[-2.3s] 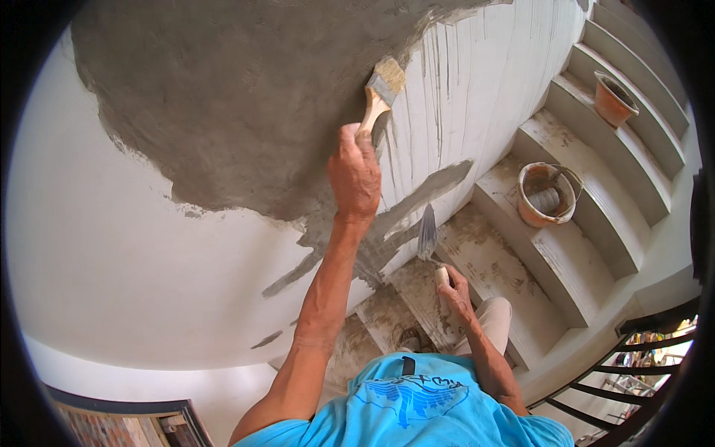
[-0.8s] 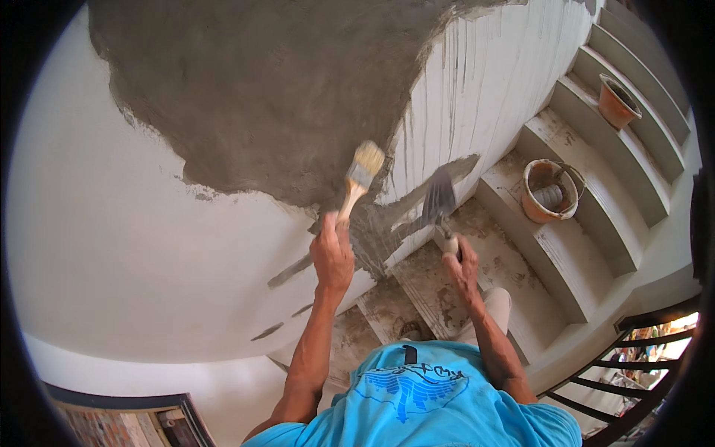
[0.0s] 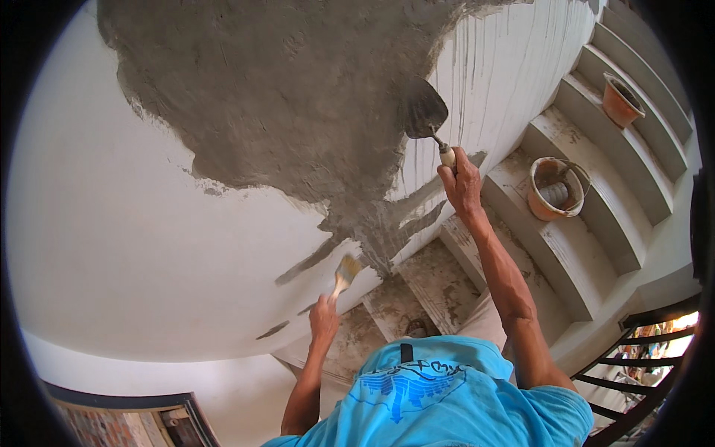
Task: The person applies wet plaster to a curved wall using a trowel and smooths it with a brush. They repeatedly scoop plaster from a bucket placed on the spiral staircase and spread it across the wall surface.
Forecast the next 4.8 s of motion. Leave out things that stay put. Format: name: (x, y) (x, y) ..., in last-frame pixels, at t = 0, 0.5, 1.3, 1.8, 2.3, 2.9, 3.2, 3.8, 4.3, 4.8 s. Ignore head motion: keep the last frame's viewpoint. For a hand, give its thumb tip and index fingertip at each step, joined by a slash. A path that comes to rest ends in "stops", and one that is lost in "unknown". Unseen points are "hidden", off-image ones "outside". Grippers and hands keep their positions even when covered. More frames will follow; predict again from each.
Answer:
wooden-handled paintbrush: (343, 279) (330, 381) (331, 361) (333, 357) (346, 273) (365, 197) (365, 164) (366, 143) (348, 194) (350, 234)
pointed metal trowel: (430, 123) (397, 172) (408, 123) (392, 138) (423, 203) (432, 251) (432, 255) (434, 258) stops
left hand: (333, 298)/(329, 303) (324, 391)/(325, 399) (328, 374)/(328, 379) (326, 370)/(331, 376) (336, 303)/(341, 306) (361, 228)/(360, 237) (358, 210)/(361, 220) (365, 189)/(371, 199) (342, 238)/(349, 243) (350, 264)/(357, 271)
right hand: (441, 166)/(450, 158) (426, 192)/(432, 183) (433, 152)/(441, 146) (426, 163)/(433, 158) (435, 233)/(443, 230) (442, 281)/(449, 277) (441, 285)/(450, 282) (444, 288)/(453, 285) stops

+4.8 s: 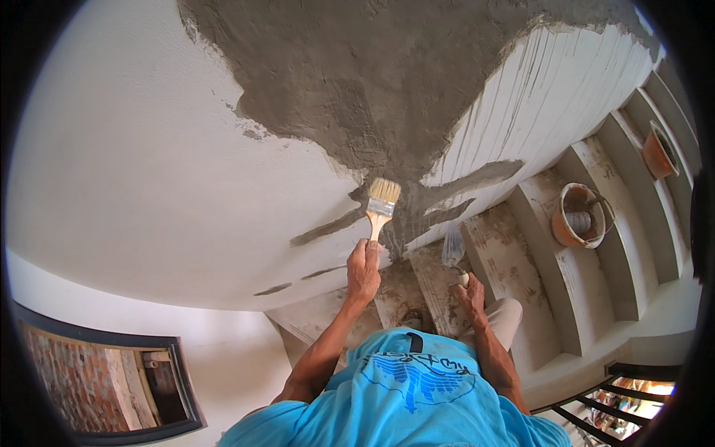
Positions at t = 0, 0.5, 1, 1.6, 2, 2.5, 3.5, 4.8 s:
wooden-handled paintbrush: (380, 208) (370, 203) (369, 204) (350, 187) (335, 182) (335, 136) (300, 108) (356, 158)
left hand: (374, 238)/(378, 248) (365, 230)/(365, 240) (360, 235)/(363, 244) (344, 227)/(349, 236) (332, 220)/(345, 229) (337, 179)/(343, 191) (308, 154)/(313, 168) (356, 194)/(353, 207)

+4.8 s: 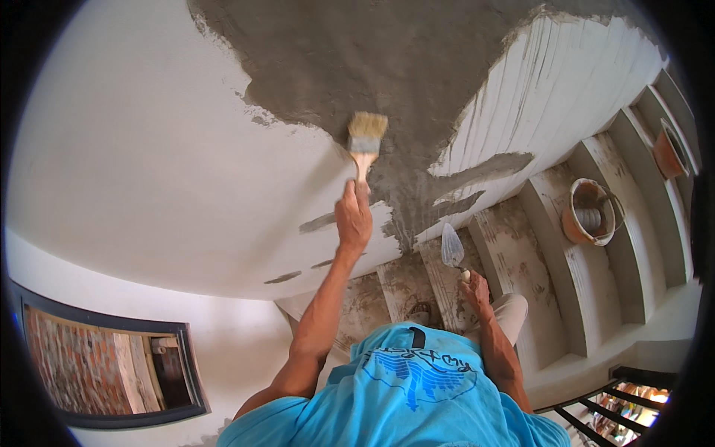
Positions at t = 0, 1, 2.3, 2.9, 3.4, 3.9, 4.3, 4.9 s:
wooden-handled paintbrush: (364, 146) (384, 136) (481, 207) (582, 203) (587, 196) (593, 189) (500, 206) (410, 160)
pointed metal trowel: (455, 256) (457, 260) (498, 267) (526, 279) (525, 283) (518, 285) (516, 280) (495, 266)
left hand: (364, 180)/(361, 194) (382, 177)/(379, 189) (466, 224)/(458, 231) (576, 195)/(574, 194) (582, 202)/(580, 203) (583, 191)/(581, 190) (476, 211)/(474, 213) (387, 186)/(381, 182)
right hand: (461, 284)/(468, 280) (463, 288)/(469, 284) (483, 297)/(485, 296) (506, 301)/(505, 297) (505, 301)/(505, 298) (500, 306)/(501, 301) (506, 294)/(504, 291) (484, 290)/(482, 286)

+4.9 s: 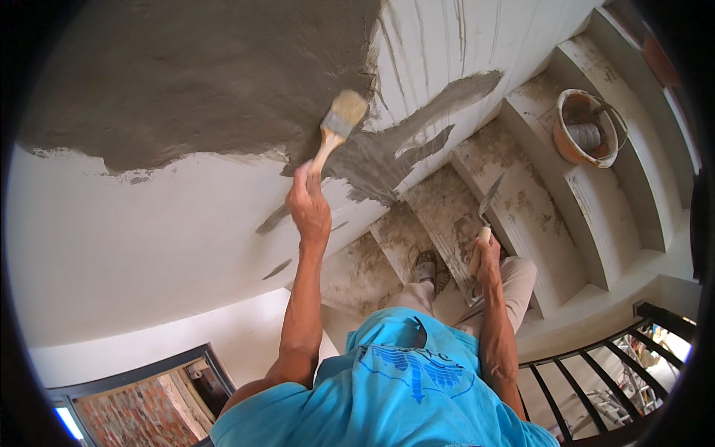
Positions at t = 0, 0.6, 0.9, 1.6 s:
wooden-handled paintbrush: (336, 126) (349, 147) (346, 96) (342, 93)
pointed metal trowel: (485, 210) (474, 200) (456, 200) (452, 200)
left hand: (315, 169)/(312, 163) (330, 183)/(329, 180) (325, 146)/(323, 147) (322, 142)/(322, 146)
right hand: (477, 240)/(475, 235) (471, 234)/(470, 232) (462, 239)/(464, 235) (462, 241)/(465, 237)

